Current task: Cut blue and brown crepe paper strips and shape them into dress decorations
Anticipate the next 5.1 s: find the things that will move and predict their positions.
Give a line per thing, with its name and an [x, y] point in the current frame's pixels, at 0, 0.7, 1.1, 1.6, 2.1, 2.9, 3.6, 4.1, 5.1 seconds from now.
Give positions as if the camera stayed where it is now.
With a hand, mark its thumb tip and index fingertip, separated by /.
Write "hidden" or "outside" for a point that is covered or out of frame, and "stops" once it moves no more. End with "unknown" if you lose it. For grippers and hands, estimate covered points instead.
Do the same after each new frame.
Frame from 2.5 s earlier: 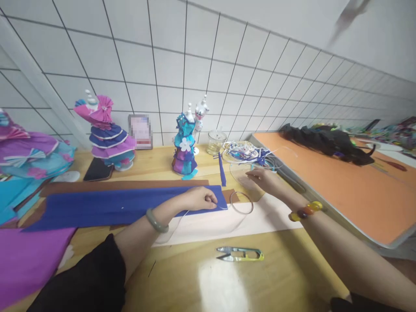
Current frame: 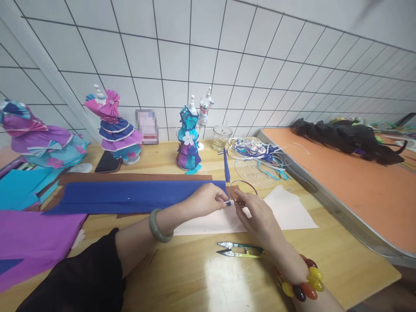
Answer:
thin tape roll with white tail: [244, 192] [237, 202] [228, 201] [224, 198] [229, 200] [229, 202] [229, 201] [228, 202] [226, 198]
small blue paper decoration: [228, 203] [228, 203] [229, 204] [229, 202] hidden hidden hidden [228, 204] [222, 192]
left hand: [230, 208]/[230, 206] [230, 205]/[230, 204] [233, 202]/[232, 203] [236, 197]/[234, 200] [240, 198]/[236, 203] [237, 200]/[236, 205] [237, 199]/[234, 199] [233, 199]/[235, 198] [233, 200]/[234, 190]
right hand: [239, 205]/[233, 193] [241, 200]/[231, 195] [244, 196]/[236, 191] [252, 195]/[250, 179] [240, 203]/[235, 197] [240, 200]/[234, 199] [242, 195]/[239, 198] [239, 198]/[235, 198] [238, 196]/[236, 196]

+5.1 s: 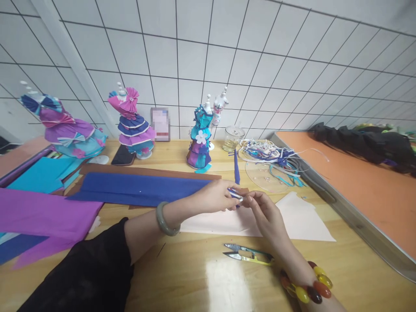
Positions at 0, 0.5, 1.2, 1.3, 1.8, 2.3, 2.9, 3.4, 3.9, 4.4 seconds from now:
yellow-handled thread snips: [248, 254] [248, 254] [248, 254] [248, 254] [248, 254] [248, 254] [248, 254] [243, 253] [238, 252] [256, 211]
thin tape roll with white tail: [236, 199] [236, 201] [236, 201] [236, 201] [236, 203] [231, 206] [232, 205] [223, 192] [224, 192] [228, 198]
long narrow blue paper strip: [237, 167] [237, 167] [237, 167] [237, 167] [237, 167] [237, 167] [237, 167] [237, 167] [237, 167] [230, 161]
left hand: [244, 202]/[244, 192] [242, 198]/[242, 189] [244, 202]/[241, 194] [245, 202]/[241, 196] [248, 207]/[242, 200] [248, 207]/[243, 199] [247, 205]/[247, 197] [237, 186]/[237, 177] [236, 186]/[236, 178] [241, 196]/[242, 187]
right hand: [249, 199]/[246, 198] [247, 202]/[243, 199] [247, 203]/[242, 197] [247, 202]/[243, 197] [248, 202]/[243, 199] [249, 202]/[242, 198] [251, 202]/[245, 191] [252, 256]/[248, 252] [242, 256]/[245, 263] [255, 204]/[256, 219]

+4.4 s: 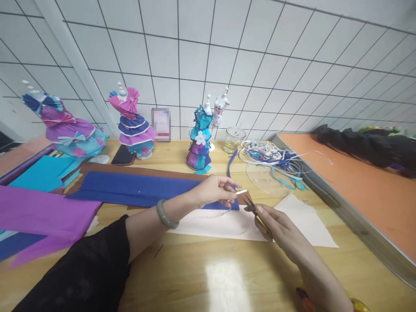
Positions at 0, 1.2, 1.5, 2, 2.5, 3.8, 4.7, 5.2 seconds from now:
yellow-handled thread snips: [256, 214] [247, 211] [247, 212] [246, 211] [243, 215] [230, 270] stops
thin tape roll with white tail: [228, 200] [230, 210] [230, 211] [229, 212] [228, 211] [228, 206] [240, 207] [240, 208]
left hand: [241, 198]/[242, 189] [240, 214]/[250, 205] [242, 214]/[249, 206] [248, 202]/[245, 207] [245, 194]/[239, 199] [242, 188]/[237, 193] [246, 193]/[247, 200] [248, 204]/[253, 203]
right hand: [255, 207]/[255, 222] [246, 214]/[255, 229] [247, 214]/[255, 229] [246, 214]/[253, 228] [244, 218]/[250, 231] [241, 221]/[236, 220] [251, 206]/[248, 207] [250, 207]/[247, 209]

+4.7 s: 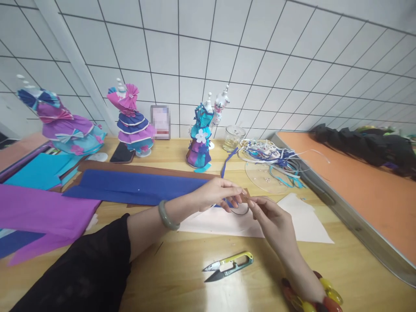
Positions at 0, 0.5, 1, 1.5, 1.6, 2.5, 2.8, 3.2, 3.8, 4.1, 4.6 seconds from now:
left hand: [246, 191]/[247, 198] [248, 202]/[252, 201] [244, 205]/[256, 199] [246, 204]/[256, 201] [247, 202]/[254, 200] [244, 201]/[249, 204] [243, 200]/[245, 206] [242, 199]/[243, 203] [245, 198]/[246, 201] [245, 198]/[248, 203] [247, 201]/[249, 206]

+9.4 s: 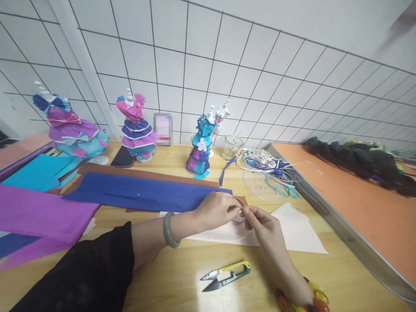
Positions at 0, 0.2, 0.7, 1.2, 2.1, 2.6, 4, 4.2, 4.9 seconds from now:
left hand: [238, 208]/[240, 215] [239, 207]/[239, 216] [242, 208]/[242, 214] [241, 203]/[239, 210] [203, 160]/[199, 165] [202, 160]/[200, 164] [201, 160]/[198, 164] [201, 160]/[198, 165] [202, 161]/[201, 162]
right hand: [245, 209]/[242, 216] [246, 208]/[242, 215] [244, 211]/[240, 211] [246, 208]/[243, 213] [219, 174]/[219, 182] [206, 159]/[205, 161] [202, 158]/[204, 161] stops

